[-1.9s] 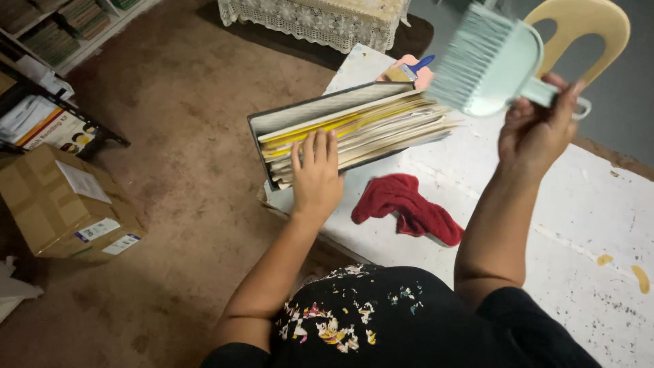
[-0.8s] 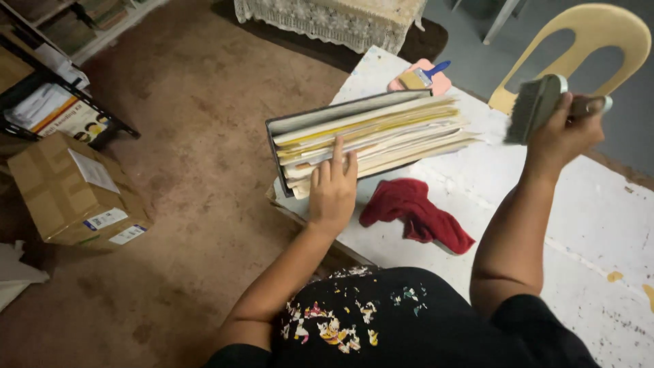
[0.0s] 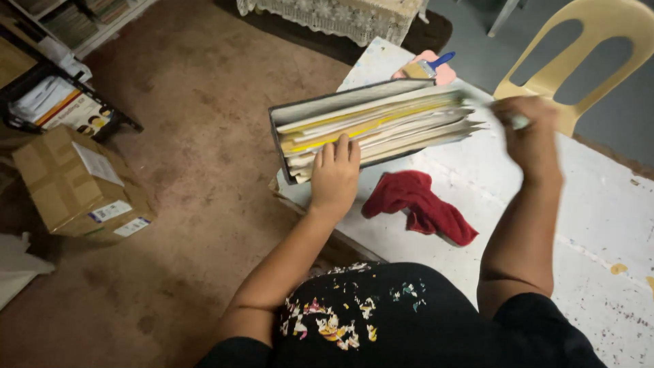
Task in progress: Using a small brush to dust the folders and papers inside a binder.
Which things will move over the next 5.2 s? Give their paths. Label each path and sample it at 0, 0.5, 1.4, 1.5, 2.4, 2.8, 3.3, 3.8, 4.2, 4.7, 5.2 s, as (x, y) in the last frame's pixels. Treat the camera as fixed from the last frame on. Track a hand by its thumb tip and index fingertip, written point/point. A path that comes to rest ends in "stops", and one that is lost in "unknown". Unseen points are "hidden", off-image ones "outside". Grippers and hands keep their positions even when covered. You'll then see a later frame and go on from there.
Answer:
mint green hand brush: (493, 110) (534, 117) (432, 99) (514, 95) (413, 109) (363, 132) (474, 102) (393, 123) (323, 146) (374, 125) (399, 106)
left hand: (349, 153)/(353, 143) (353, 171)/(352, 137) (355, 172)/(350, 132) (357, 170)/(349, 130) (352, 164)/(357, 146) (348, 162)/(352, 151) (350, 162)/(354, 141) (348, 157)/(354, 143) (350, 162)/(353, 146) (345, 153)/(348, 139) (347, 156)/(350, 139)
right hand: (506, 119)/(491, 116) (586, 109)/(583, 112) (450, 95)/(457, 94) (521, 83)/(528, 89) (433, 112)/(446, 118) (384, 134)/(387, 134) (497, 91)/(506, 101) (404, 118)/(411, 116) (334, 150)/(347, 143) (387, 123)/(389, 128) (413, 100)/(422, 107)

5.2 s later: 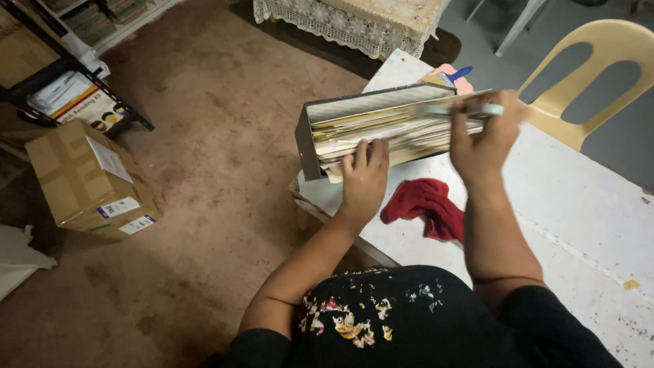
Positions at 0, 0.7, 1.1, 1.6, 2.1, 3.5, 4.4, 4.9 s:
mint green hand brush: (441, 110) (429, 119) (536, 115) (479, 128) (459, 131) (507, 125) (415, 144) (422, 140)
dark file box of folders and papers: (393, 127) (398, 129) (406, 134) (406, 133) (410, 138) (407, 138) (409, 132) (406, 128)
left hand: (381, 158)/(386, 141) (390, 161)/(387, 144) (395, 160)/(391, 146) (391, 164)/(394, 148) (395, 165)/(402, 150) (394, 169)/(400, 163) (394, 163)/(394, 160) (393, 156)/(390, 154)
right hand: (455, 105)/(465, 111) (441, 115)/(445, 120) (550, 106)/(560, 114) (497, 131)/(498, 131) (480, 121)/(495, 127) (515, 121)/(524, 127) (428, 145)/(428, 144) (435, 138)/(441, 138)

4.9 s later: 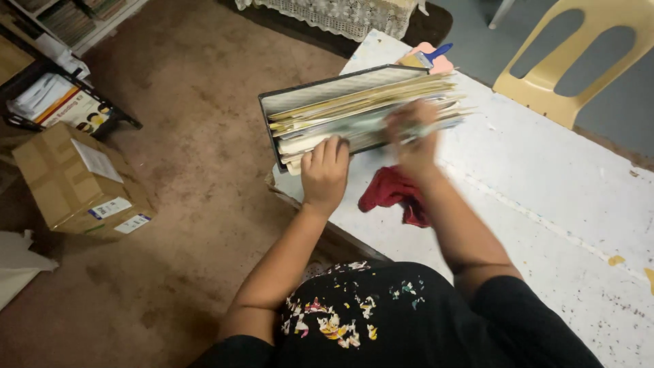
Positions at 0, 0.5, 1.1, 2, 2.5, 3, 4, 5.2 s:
mint green hand brush: (376, 128) (474, 101) (569, 124) (524, 139) (506, 116) (532, 89) (326, 153) (454, 125)
dark file box of folders and papers: (360, 117) (365, 123) (369, 130) (364, 119) (360, 112) (365, 117) (366, 117) (359, 118)
left hand: (348, 146)/(346, 143) (347, 147)/(350, 154) (349, 155)/(354, 164) (345, 146)/(352, 152) (347, 147)/(349, 148) (352, 147)/(350, 154) (344, 160)/(345, 167) (336, 152)/(348, 148)
right hand: (390, 124)/(395, 124) (496, 91)/(505, 97) (585, 110)/(594, 118) (551, 133)/(556, 145) (535, 118)/(544, 132) (523, 87)/(540, 84) (341, 149)/(347, 147) (468, 114)/(479, 129)

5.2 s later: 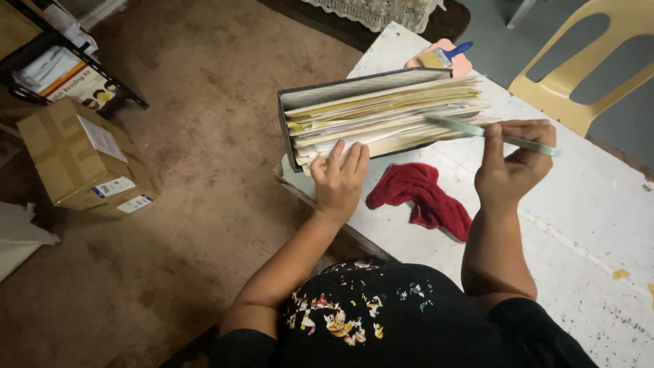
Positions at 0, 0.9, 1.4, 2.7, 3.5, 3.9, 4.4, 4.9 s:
mint green hand brush: (478, 132) (425, 136) (442, 139) (337, 146) (487, 120) (471, 125) (396, 138) (450, 109)
dark file box of folders and papers: (378, 117) (375, 101) (375, 104) (375, 109) (380, 116) stops
left hand: (351, 150)/(364, 147) (355, 132)/(360, 138) (355, 138)/(360, 142) (356, 154)/(362, 152) (356, 153)/(366, 147) (359, 151)/(365, 147) (360, 153)/(365, 150) (355, 155)/(364, 146)
right hand: (494, 121)/(504, 138) (440, 128)/(455, 138) (457, 131)/(470, 143) (363, 140)/(367, 142) (502, 117)/(509, 130) (477, 124)/(483, 139) (419, 124)/(426, 129) (467, 105)/(475, 109)

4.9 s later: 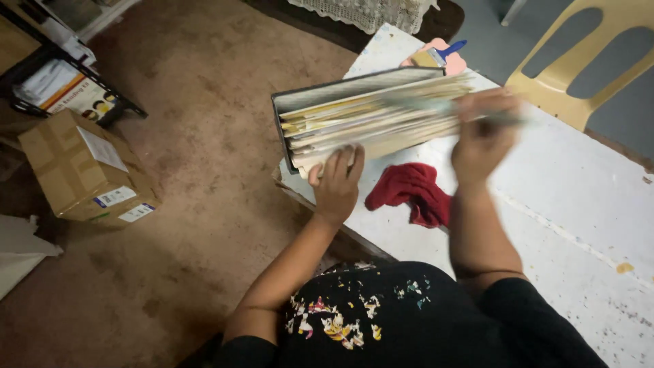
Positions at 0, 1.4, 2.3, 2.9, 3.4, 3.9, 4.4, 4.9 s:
mint green hand brush: (445, 107) (483, 118) (531, 124) (409, 148) (405, 145) (404, 146) (459, 135) (541, 124)
dark file box of folders and papers: (371, 117) (375, 116) (375, 112) stops
left hand: (352, 157)/(361, 148) (354, 159)/(367, 152) (362, 142)/(359, 147) (360, 133)/(352, 135) (362, 157)/(367, 153) (352, 162)/(359, 143) (359, 172)/(355, 139) (353, 155)/(348, 140)
right hand: (461, 103)/(469, 106) (507, 113)/(510, 124) (556, 113)/(565, 132) (405, 165)/(399, 132) (399, 160)/(396, 131) (399, 160)/(395, 131) (476, 135)/(483, 131) (554, 113)/(559, 123)

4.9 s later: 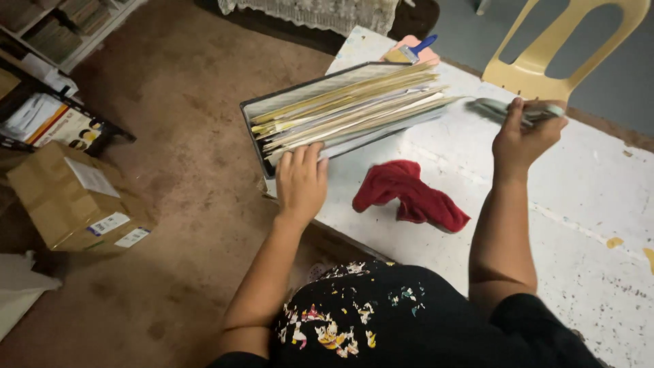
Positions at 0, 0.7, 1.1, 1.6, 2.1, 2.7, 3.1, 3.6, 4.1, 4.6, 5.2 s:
mint green hand brush: (506, 112) (531, 124) (345, 159) (407, 134) (438, 113) (417, 127) (477, 103) (517, 108) (361, 145) (320, 160) (505, 103)
left hand: (327, 160)/(322, 146) (317, 169)/(324, 151) (304, 161)/(315, 149) (291, 178)/(290, 149) (284, 187)/(281, 146) (298, 184)/(296, 154) (314, 179)/(311, 156) (313, 170)/(301, 149) (293, 175)/(289, 161) (291, 178)/(290, 163) (308, 163)/(308, 149)
right hand: (517, 100)/(522, 109) (546, 112)/(552, 123) (363, 160)/(367, 164) (417, 124)/(422, 126) (443, 108)/(452, 108) (429, 116)/(435, 114) (494, 94)/(503, 98) (517, 104)/(529, 103) (380, 140)/(378, 138) (340, 153)/(345, 151) (523, 91)/(529, 99)

